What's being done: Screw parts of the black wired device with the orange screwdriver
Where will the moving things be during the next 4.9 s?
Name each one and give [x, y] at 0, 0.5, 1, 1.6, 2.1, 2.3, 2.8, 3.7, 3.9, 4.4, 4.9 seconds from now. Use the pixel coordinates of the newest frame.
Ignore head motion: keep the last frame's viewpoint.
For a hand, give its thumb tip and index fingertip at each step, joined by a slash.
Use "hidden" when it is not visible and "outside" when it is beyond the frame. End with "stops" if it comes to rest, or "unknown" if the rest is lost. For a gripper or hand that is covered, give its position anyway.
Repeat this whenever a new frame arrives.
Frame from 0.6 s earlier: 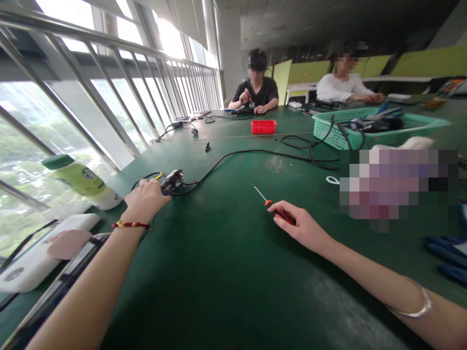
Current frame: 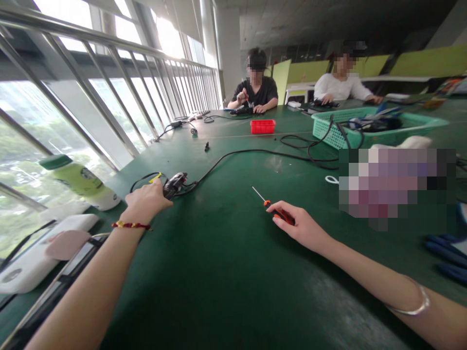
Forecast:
black wired device: [171, 187] [168, 186] [179, 168] [263, 201] [260, 202] [262, 193] stops
orange and black screwdriver: [272, 207] [271, 208] [279, 202] [293, 189] [287, 192] stops
left hand: [171, 201]/[163, 192] [170, 197]/[161, 191] [180, 182]/[168, 172] [239, 207]/[248, 200] [236, 208]/[239, 203] [236, 209]/[239, 199] [175, 197]/[188, 189] [174, 202]/[176, 194] [173, 203]/[179, 202] [242, 227]/[248, 229] [250, 233]/[255, 231]
right hand: [274, 219]/[269, 216] [274, 220]/[269, 216] [276, 221]/[275, 208] [291, 205]/[291, 191] [286, 209]/[284, 195] [285, 209]/[284, 194] [285, 209]/[283, 193] [286, 208]/[283, 193] [286, 208]/[282, 193] [285, 209]/[282, 193] [283, 211]/[280, 194]

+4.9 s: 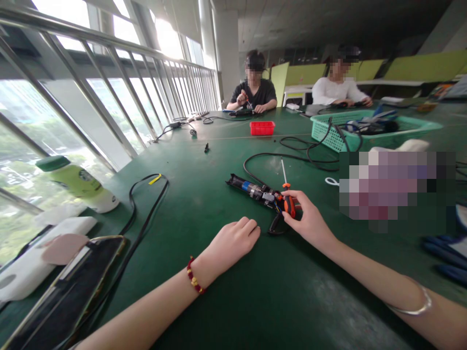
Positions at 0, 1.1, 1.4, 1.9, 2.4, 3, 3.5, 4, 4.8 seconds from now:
left hand: [252, 235]/[257, 233] [252, 228]/[255, 229] [251, 227]/[255, 228] [246, 218]/[250, 217] [254, 195]/[259, 196] [257, 199]/[262, 197] [242, 214]/[252, 216] [249, 223]/[259, 229] [261, 208]/[263, 206]

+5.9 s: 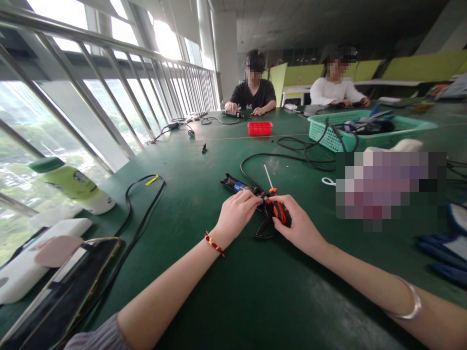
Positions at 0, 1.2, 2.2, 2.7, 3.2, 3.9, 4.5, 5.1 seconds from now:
black wired device: [257, 198] [255, 197] [247, 196] stops
orange and black screwdriver: [275, 197] [286, 192] [287, 212] [285, 209] [285, 209] [284, 209] [278, 185] [277, 182]
left hand: [258, 204]/[260, 202] [253, 207]/[256, 191] [250, 203]/[243, 193] [249, 202]/[249, 196] stops
right hand: [277, 219]/[269, 202] [278, 219]/[279, 192] [302, 227]/[287, 210] [299, 222]/[286, 207] [300, 224]/[286, 208] [297, 224]/[285, 208] [283, 188]/[280, 179] [277, 179]/[278, 172]

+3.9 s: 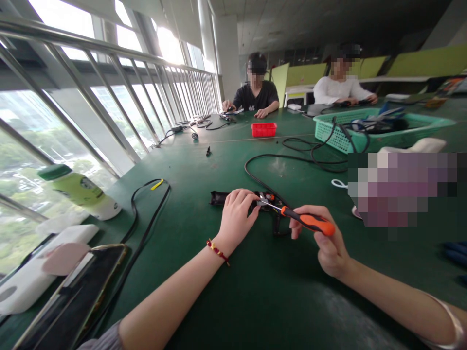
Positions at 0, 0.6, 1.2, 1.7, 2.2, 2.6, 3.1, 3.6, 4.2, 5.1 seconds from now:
orange and black screwdriver: [298, 216] [290, 190] [290, 187] [289, 193] [284, 189] [282, 190] stops
right hand: [313, 232]/[298, 215] [296, 194]/[292, 183] [290, 184]/[291, 177] [285, 188]/[289, 184] [284, 193]/[282, 176] [283, 195]/[280, 176] [286, 192]/[280, 173] [285, 196]/[281, 179] [279, 193]/[279, 190] [279, 193]/[280, 172]

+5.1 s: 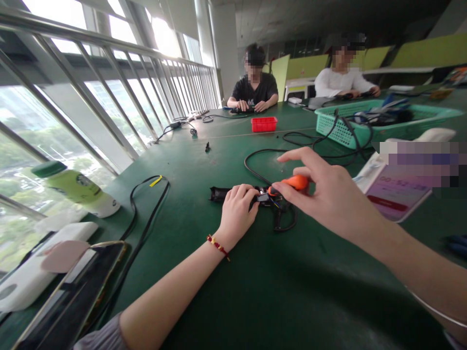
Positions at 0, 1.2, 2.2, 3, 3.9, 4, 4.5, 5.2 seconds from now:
right hand: [279, 187]/[280, 165] [277, 186]/[277, 170] [280, 187]/[274, 167] [279, 189]/[273, 170] [280, 186]/[274, 172] [280, 187]/[273, 171] [282, 187]/[276, 178] [284, 186]/[280, 185]

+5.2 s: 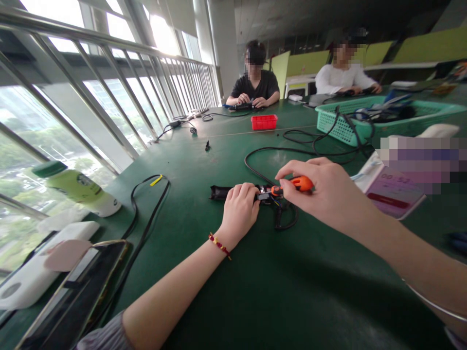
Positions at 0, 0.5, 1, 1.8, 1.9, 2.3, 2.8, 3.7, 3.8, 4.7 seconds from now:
orange and black screwdriver: [287, 189] [288, 189] [287, 189] [285, 180] [284, 178] [291, 188] [300, 211] [299, 213] [299, 216] [300, 212]
left hand: [257, 201]/[259, 195] [257, 201]/[259, 195] [258, 202]/[259, 195] [258, 202]/[259, 196] [257, 202]/[259, 195] [251, 201]/[247, 187] [244, 197]/[241, 188] stops
right hand: [284, 185]/[280, 183] [283, 187]/[282, 190] [282, 187]/[281, 190] [287, 186]/[280, 164] [290, 184]/[283, 167] [299, 194]/[296, 182] [314, 226]/[304, 210] [315, 227]/[315, 210] [312, 229]/[309, 215] [313, 227]/[310, 212]

